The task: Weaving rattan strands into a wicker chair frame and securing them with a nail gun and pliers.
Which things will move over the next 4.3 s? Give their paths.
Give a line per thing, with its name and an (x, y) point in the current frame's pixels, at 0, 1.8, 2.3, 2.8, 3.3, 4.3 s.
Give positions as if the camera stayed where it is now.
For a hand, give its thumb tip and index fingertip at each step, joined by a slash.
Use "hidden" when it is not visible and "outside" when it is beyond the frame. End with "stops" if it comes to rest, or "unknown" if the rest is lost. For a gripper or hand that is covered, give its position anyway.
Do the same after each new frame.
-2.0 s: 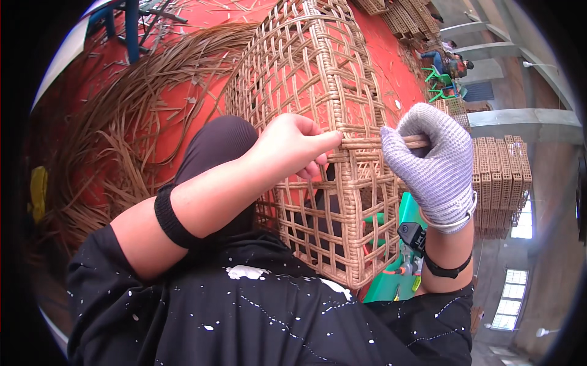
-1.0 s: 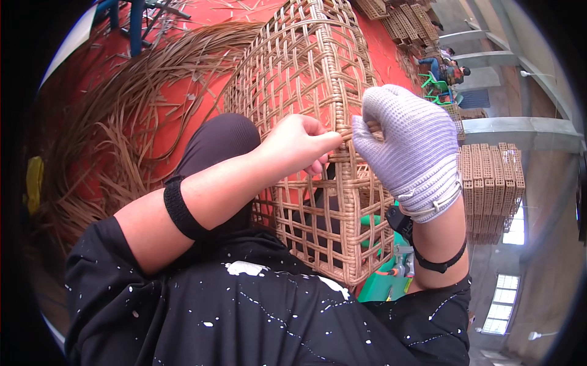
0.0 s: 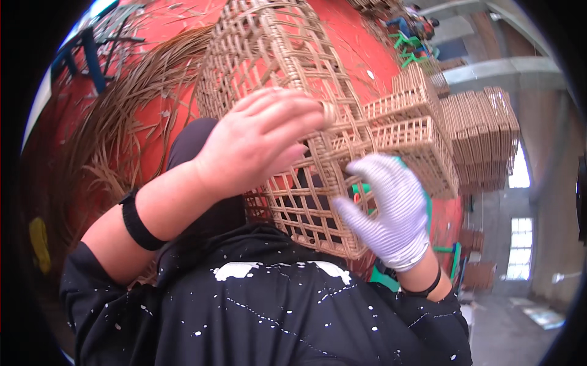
woven wicker frame: (283, 128) (309, 153) (319, 154) (319, 152) (319, 152) (299, 108)
left hand: (300, 143)/(315, 116) (323, 166)/(344, 159) (329, 227)/(356, 219) (333, 231)/(363, 220) (333, 231)/(356, 221) (281, 191)/(307, 187)
right hand: (341, 199)/(355, 162) (342, 221)/(358, 203) (340, 250)/(366, 233) (343, 239)/(363, 227) (346, 244)/(364, 238) (338, 244)/(360, 227)

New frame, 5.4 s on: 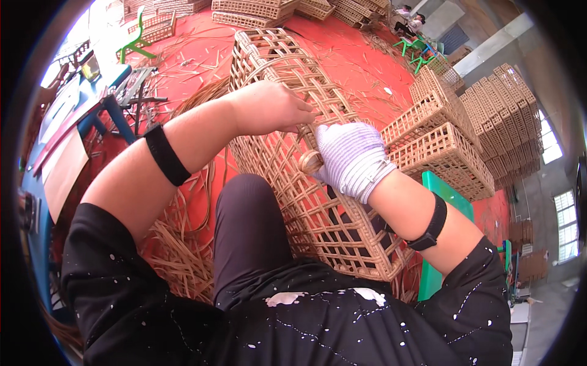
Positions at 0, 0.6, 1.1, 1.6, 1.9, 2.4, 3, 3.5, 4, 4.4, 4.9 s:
woven wicker frame: (312, 165) (311, 163) (319, 162) (339, 174) (327, 190) (343, 181) (304, 175) (316, 174) (325, 175) (327, 176) (318, 175)
rattan weaving strand: (310, 162) (315, 151) (319, 145) (322, 150) (322, 150) (322, 150) hidden hidden hidden (277, 152) (299, 130)
left hand: (291, 133)/(310, 117) (294, 132)/(309, 117) (291, 130)/(307, 118) (287, 81)/(275, 63) (297, 83)/(279, 61) (331, 76)/(324, 62) (367, 105)/(371, 97) (372, 103)/(371, 105) (378, 100)/(373, 103) (382, 102)/(377, 103) (374, 95)/(369, 99)
right hand: (317, 157)/(331, 145) (312, 162)/(325, 136) (315, 160)/(327, 135) (411, 221)/(398, 216) (380, 235)/(377, 230) (372, 243)/(366, 227) (364, 266)/(334, 257) (303, 130)/(295, 127) (294, 126)/(282, 122) (286, 195)/(290, 200) (303, 158)/(296, 159)

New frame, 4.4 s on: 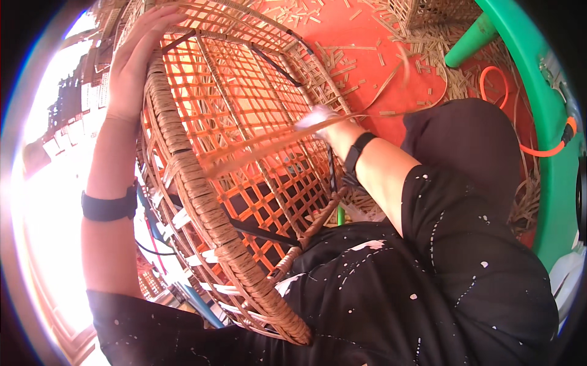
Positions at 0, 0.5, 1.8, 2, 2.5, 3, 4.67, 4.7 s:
woven wicker frame: (243, 160) (235, 170) (239, 166) (241, 166) (233, 177) (223, 170) (225, 159) (226, 159)
rattan weaving strand: (248, 114) (224, 93) (221, 103) (226, 103) (239, 127) (228, 105) (258, 143) (258, 143)
left hand: (154, 28)/(180, 11) (143, 45)/(169, 27) (132, 70)/(157, 51) (131, 77)/(155, 59) (143, 69)/(159, 60) (137, 75)/(158, 60) (120, 92)/(141, 70) (119, 94)/(140, 71)
right hand: (300, 135)/(312, 131) (253, 113)/(250, 120) (252, 156)/(252, 157) (257, 152)/(258, 150) (237, 76)/(235, 73) (233, 142)/(249, 149) (294, 125)/(296, 131) (294, 124)/(295, 130)

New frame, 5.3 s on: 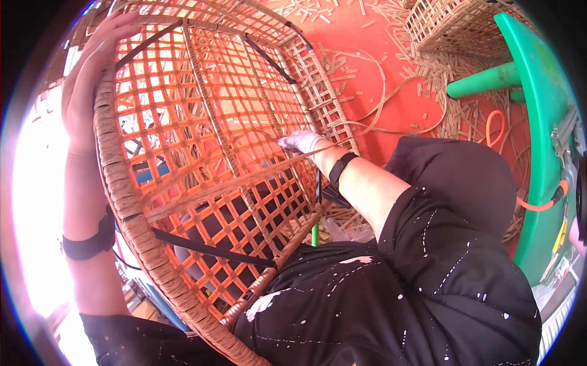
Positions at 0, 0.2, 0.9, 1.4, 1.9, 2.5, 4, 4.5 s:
rattan weaving strand: (234, 142) (235, 140) (244, 143) (246, 142) (244, 145) (257, 156) (259, 135) (273, 124)
left hand: (96, 57)/(129, 27) (99, 46)/(129, 22) (98, 49)/(132, 21) unknown
right hand: (279, 142)/(286, 146) (276, 137)/(283, 142) (288, 134)/(295, 129) (287, 127)/(288, 126) (282, 134)/(281, 136) (303, 128)/(299, 116) (278, 116)/(279, 123) (275, 108)/(276, 114)

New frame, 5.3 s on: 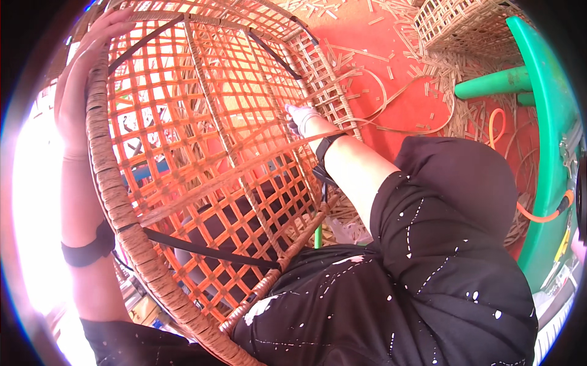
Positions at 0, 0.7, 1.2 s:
woven wicker frame: (218, 154) (231, 144) (237, 148)
rattan weaving strand: (283, 117) (293, 121) (306, 125)
left hand: (89, 51)/(123, 26) (106, 26)/(145, 1) (120, 19)/outside
right hand: (284, 105)/(285, 114) (296, 103)/(295, 110) (310, 120)/(317, 126)

